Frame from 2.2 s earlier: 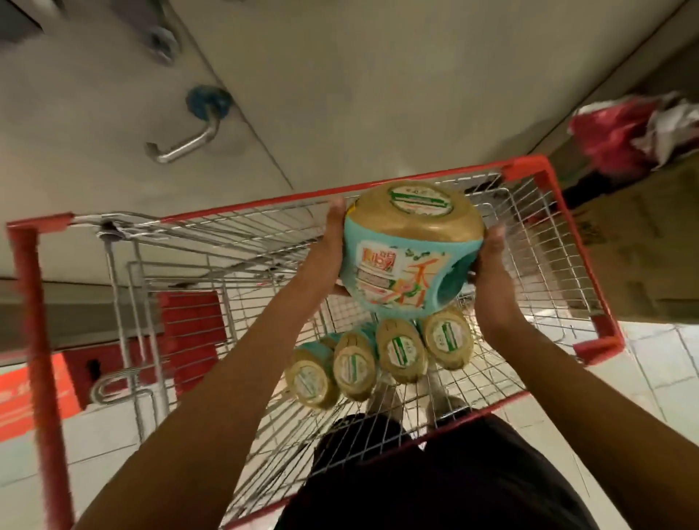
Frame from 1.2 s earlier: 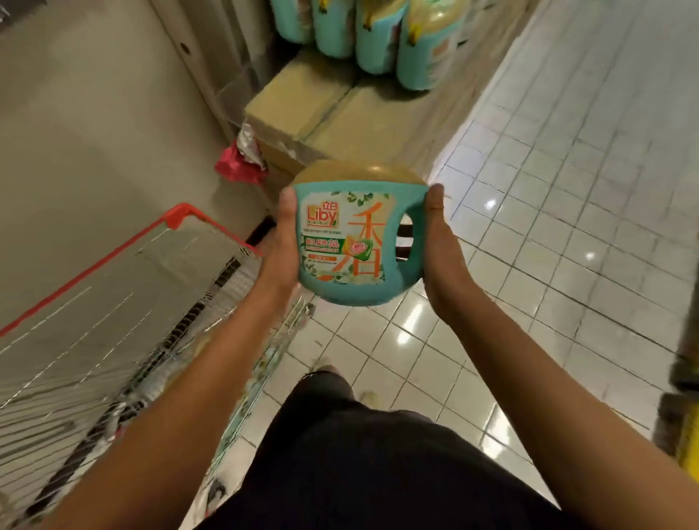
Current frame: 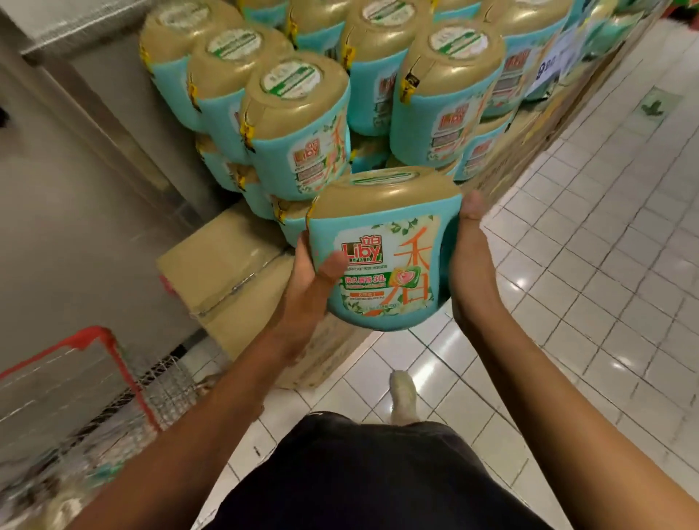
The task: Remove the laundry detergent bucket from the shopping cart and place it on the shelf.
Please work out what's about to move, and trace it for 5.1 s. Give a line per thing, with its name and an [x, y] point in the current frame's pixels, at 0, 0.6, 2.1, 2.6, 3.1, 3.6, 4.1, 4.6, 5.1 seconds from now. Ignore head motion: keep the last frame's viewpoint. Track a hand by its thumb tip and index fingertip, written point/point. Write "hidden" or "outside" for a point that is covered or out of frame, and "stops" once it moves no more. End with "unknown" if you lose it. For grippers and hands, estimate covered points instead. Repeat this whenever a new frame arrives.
teal detergent bucket with gold lid: [384, 249] [366, 168] [331, 198] stops
left hand: [356, 247]/[331, 223] [370, 220]/[305, 180] [190, 520]/[184, 497] outside outside outside outside outside outside
right hand: [474, 192]/[418, 211] [426, 112]/[390, 129] [288, 375]/[296, 390] outside outside outside outside outside outside

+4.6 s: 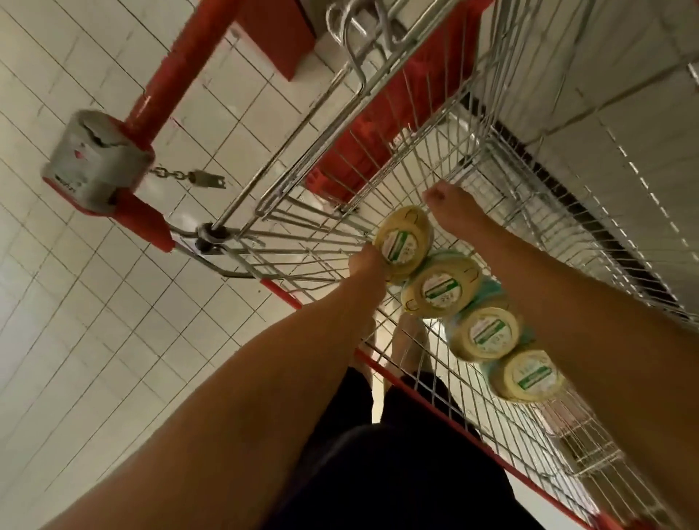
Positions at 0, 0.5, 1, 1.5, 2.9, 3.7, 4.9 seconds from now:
teal detergent bucket with gold lid: [401, 244] [403, 241] [446, 211] [584, 233] outside outside outside
left hand: [370, 255]/[374, 259] [365, 241]/[388, 248] [390, 204]/[408, 213] [538, 134]/[557, 173] outside outside outside
right hand: [424, 194]/[421, 201] [420, 199]/[408, 205] [504, 171]/[481, 182] outside/[659, 233] outside outside outside

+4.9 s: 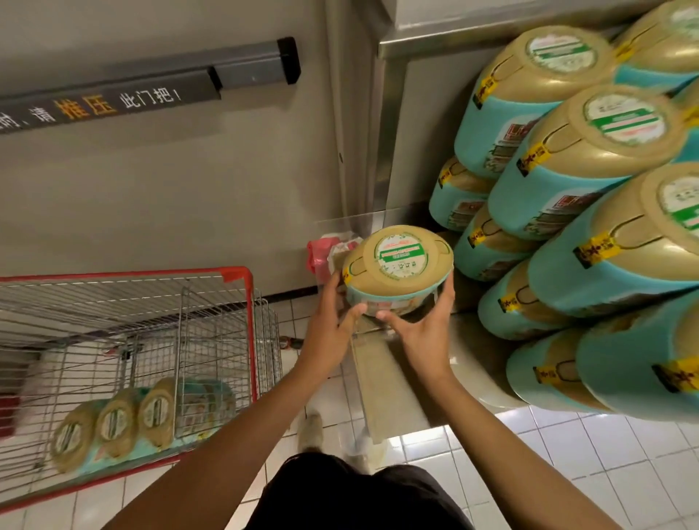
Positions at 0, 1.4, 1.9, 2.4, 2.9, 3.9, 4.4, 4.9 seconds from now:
teal detergent bucket with gold lid: [398, 271] [387, 204] stops
teal detergent bucket with gold lid: [76, 439] [76, 439] [76, 439] [76, 439] [76, 439] [57, 416] outside outside
left hand: [365, 304]/[346, 263] [239, 297]/[254, 296] outside outside outside [21, 437]/[56, 431] outside outside
right hand: [374, 313]/[440, 265] [323, 289]/[331, 280] [24, 429]/[27, 431] outside [6, 398]/[7, 400] [88, 394]/[83, 383] outside [48, 297]/[45, 265]

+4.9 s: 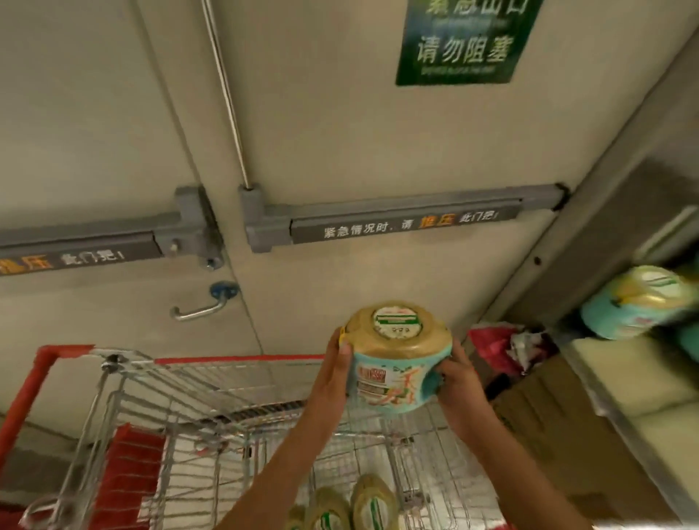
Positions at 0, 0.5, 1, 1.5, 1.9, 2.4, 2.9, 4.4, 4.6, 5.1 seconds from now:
teal detergent bucket with gold lid: [395, 356] [606, 347] [679, 354] [679, 345] stops
teal detergent bucket with gold lid: [329, 511] [329, 511] [329, 511] [329, 511] [329, 511] [329, 511] [329, 529] [318, 476] [354, 450] [531, 409]
left hand: [353, 339]/[359, 323] [570, 325]/[566, 310] [682, 364]/[637, 330] [688, 375]/[658, 328] [514, 394]/[517, 383] [289, 504]/[290, 499] outside [272, 457]/[289, 473] [313, 429]/[340, 443] [526, 367]/[538, 388]
right hand: [429, 373]/[421, 344] [632, 362]/[624, 339] outside/[694, 347] outside/[684, 362] [560, 390]/[555, 385] [330, 459]/[324, 460] [324, 467]/[326, 472] [331, 409]/[337, 453] [380, 386]/[362, 418] [626, 363]/[563, 386]

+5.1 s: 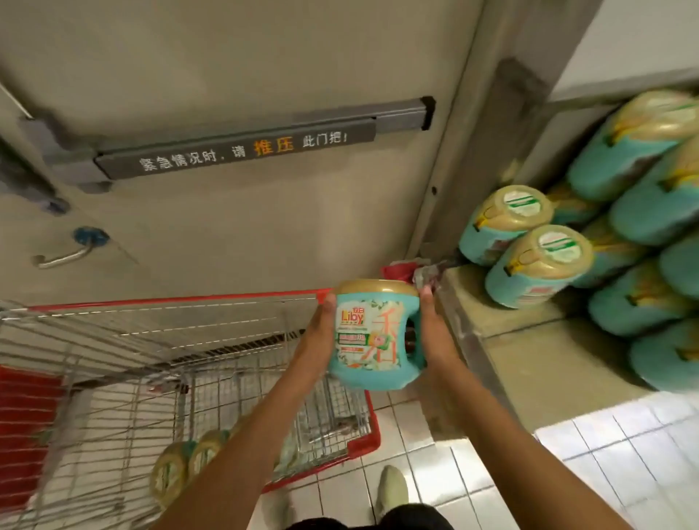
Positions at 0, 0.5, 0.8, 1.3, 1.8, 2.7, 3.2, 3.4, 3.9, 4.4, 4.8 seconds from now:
teal detergent bucket with gold lid: [376, 334] [521, 343] [562, 330] [565, 319] stops
teal detergent bucket with gold lid: [261, 436] [261, 436] [261, 436] [261, 436] [261, 436] [261, 433] [243, 413] [232, 383] [325, 338] [482, 375] [562, 391]
left hand: [333, 292]/[360, 313] [505, 296]/[500, 305] [565, 316]/[535, 293] [575, 339]/[544, 295] [415, 327]/[420, 326] [238, 434]/[251, 441] [204, 425]/[225, 423] [196, 403]/[207, 392] [294, 317]/[292, 309] [466, 335]/[453, 335] [558, 406]/[523, 352]
right hand: [425, 282]/[394, 310] [603, 308]/[547, 321] [642, 312]/[595, 306] [624, 332]/[600, 330] [479, 349]/[476, 346] [249, 401]/[255, 407] [245, 367]/[257, 380] [258, 354]/[253, 363] [370, 309]/[351, 338] [548, 360]/[512, 385] [649, 382]/[587, 382]

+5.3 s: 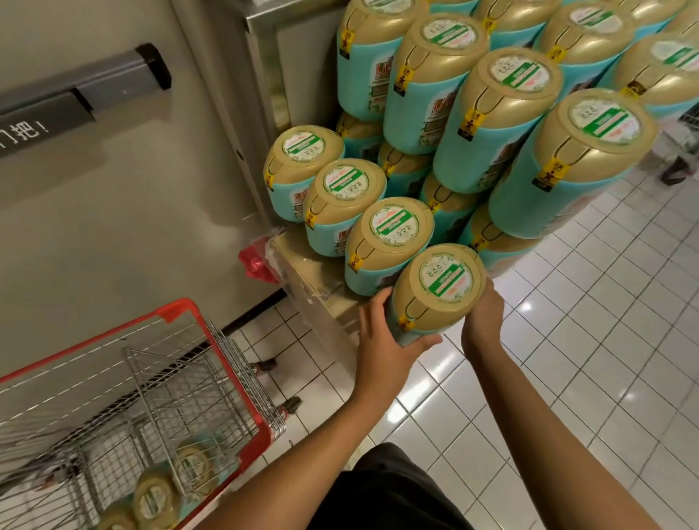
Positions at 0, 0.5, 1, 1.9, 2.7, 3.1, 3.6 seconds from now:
teal detergent bucket with gold lid: [437, 293] [403, 300] stops
teal detergent bucket with gold lid: outside outside outside outside outside [52, 377] [243, 152]
left hand: [443, 339]/[396, 287] [290, 364]/[283, 347] outside outside outside outside [209, 170]/[169, 137]
right hand: [476, 278]/[460, 286] [384, 386]/[373, 379] [70, 463]/[55, 475] outside outside/[26, 454] [116, 344]/[102, 332] [304, 131]/[283, 104]

